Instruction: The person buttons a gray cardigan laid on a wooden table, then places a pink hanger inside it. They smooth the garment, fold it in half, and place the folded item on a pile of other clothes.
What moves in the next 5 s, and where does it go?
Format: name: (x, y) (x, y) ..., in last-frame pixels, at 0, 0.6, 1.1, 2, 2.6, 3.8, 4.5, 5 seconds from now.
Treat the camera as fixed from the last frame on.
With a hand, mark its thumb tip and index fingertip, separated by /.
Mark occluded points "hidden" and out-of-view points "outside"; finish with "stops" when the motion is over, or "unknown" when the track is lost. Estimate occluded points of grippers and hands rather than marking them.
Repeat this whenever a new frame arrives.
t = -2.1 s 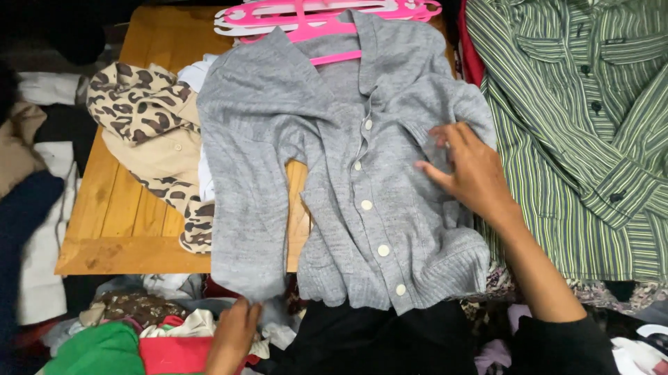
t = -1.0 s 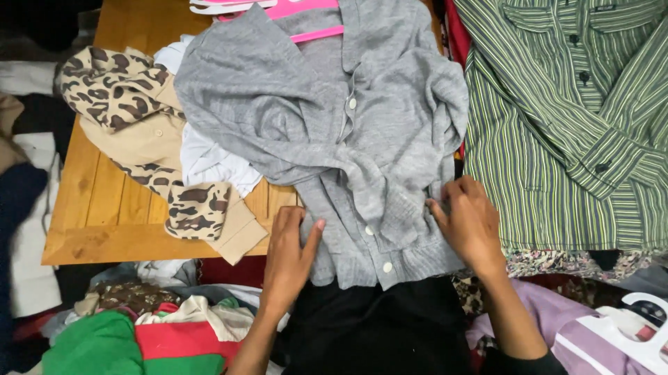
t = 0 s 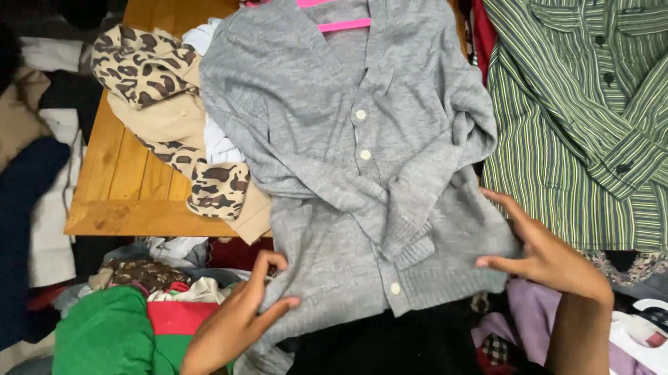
gray cardigan: (355, 151) (353, 139) (353, 120) (346, 103) (350, 101) (355, 112) (369, 119) (552, 85)
pink plastic hanger: (336, 10) (336, 10) (336, 10) (336, 10) (336, 10) (336, 10) outside outside
left hand: (297, 300)/(287, 271) (258, 168)/(249, 143) (296, 193)/(312, 175) (310, 168)/(284, 128) (319, 195)/(300, 145) (270, 102)/(266, 72) (266, 103)/(260, 77) (405, 66)/(389, 44)
right hand: (479, 269)/(477, 192) (481, 135)/(489, 107) (459, 173)/(440, 163) (429, 152)/(434, 68) (425, 152)/(416, 126) (424, 85)/(426, 46) (472, 77)/(478, 76) outside

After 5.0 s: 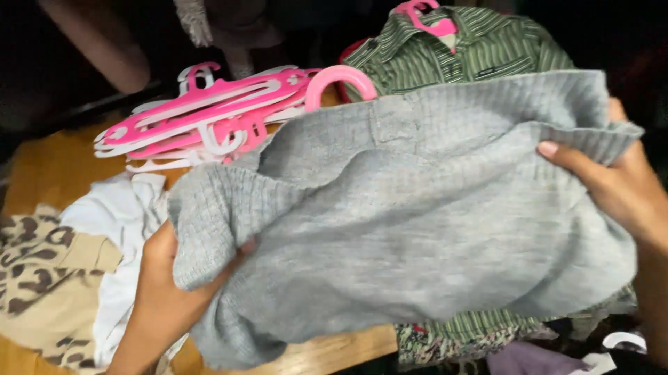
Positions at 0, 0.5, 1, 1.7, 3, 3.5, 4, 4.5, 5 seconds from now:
gray cardigan: (402, 219) (506, 94) (443, 92) (456, 70) (509, 189) (502, 195) (544, 202) (502, 194) (514, 194)
pink plastic hanger: (341, 89) outside outside hidden (447, 39) stops
left hand: (248, 245)/(230, 224) (403, 70)/(389, 47) (378, 55)/(362, 37) (386, 29)/outside outside/(515, 361) outside/(479, 344) outside/(510, 370) (541, 340)/(538, 328) (557, 283)/(568, 287)
right hand: (547, 147)/(570, 103) (635, 15)/(655, 0) (521, 31)/(526, 20) (541, 2)/outside (636, 299)/(610, 300) outside/(665, 253) outside (634, 256)/(648, 261) outside

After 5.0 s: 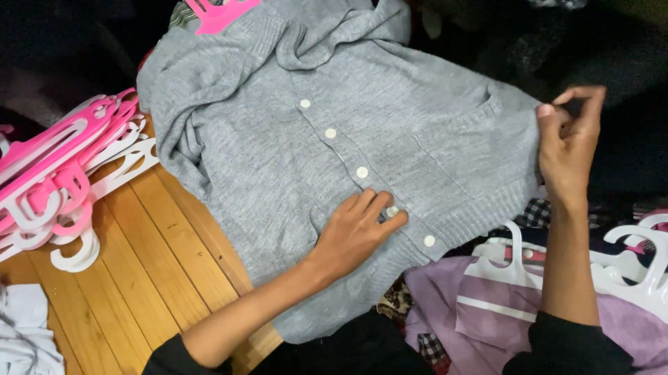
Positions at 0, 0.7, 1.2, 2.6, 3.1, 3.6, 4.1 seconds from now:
gray cardigan: (334, 151) (319, 148) (299, 132) (304, 140) (316, 144) (304, 142) (308, 149)
left hand: (389, 218)/(396, 218) (264, 115)/(258, 102) (246, 52)/(224, 19) (349, 174)/(351, 144) (363, 174)/(355, 152) (307, 133)/(326, 132) (308, 160)/(326, 135)
right hand: (551, 103)/(565, 98) (295, 111)/(289, 91) (276, 39)/(273, 25) (365, 229)/(363, 249) (384, 128)/(388, 142) (344, 194)/(320, 174) (366, 122)/(369, 98)

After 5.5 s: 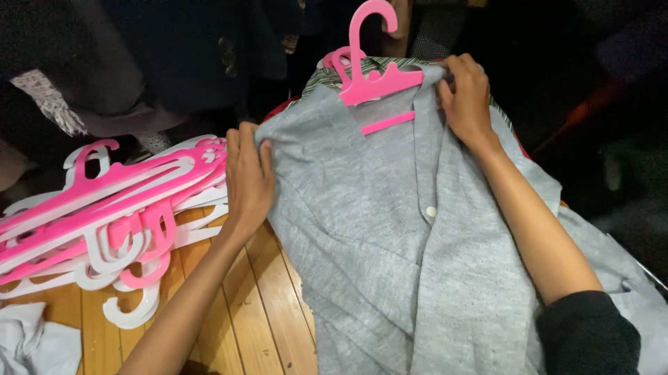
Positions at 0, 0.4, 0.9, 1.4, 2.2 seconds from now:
gray cardigan: (412, 234) (426, 216) (434, 196) (434, 210) (455, 300)
pink plastic hanger: (381, 85) (374, 62) (369, 78) stops
left hand: (262, 141)/(263, 138) (269, 103)/(262, 103) (359, 169)/(333, 138) (382, 170)/(345, 140) (411, 289)/(390, 240)
right hand: (444, 83)/(439, 72) (434, 60)/(432, 49) (418, 97)/(423, 90) (407, 132)/(416, 110) (409, 229)/(414, 195)

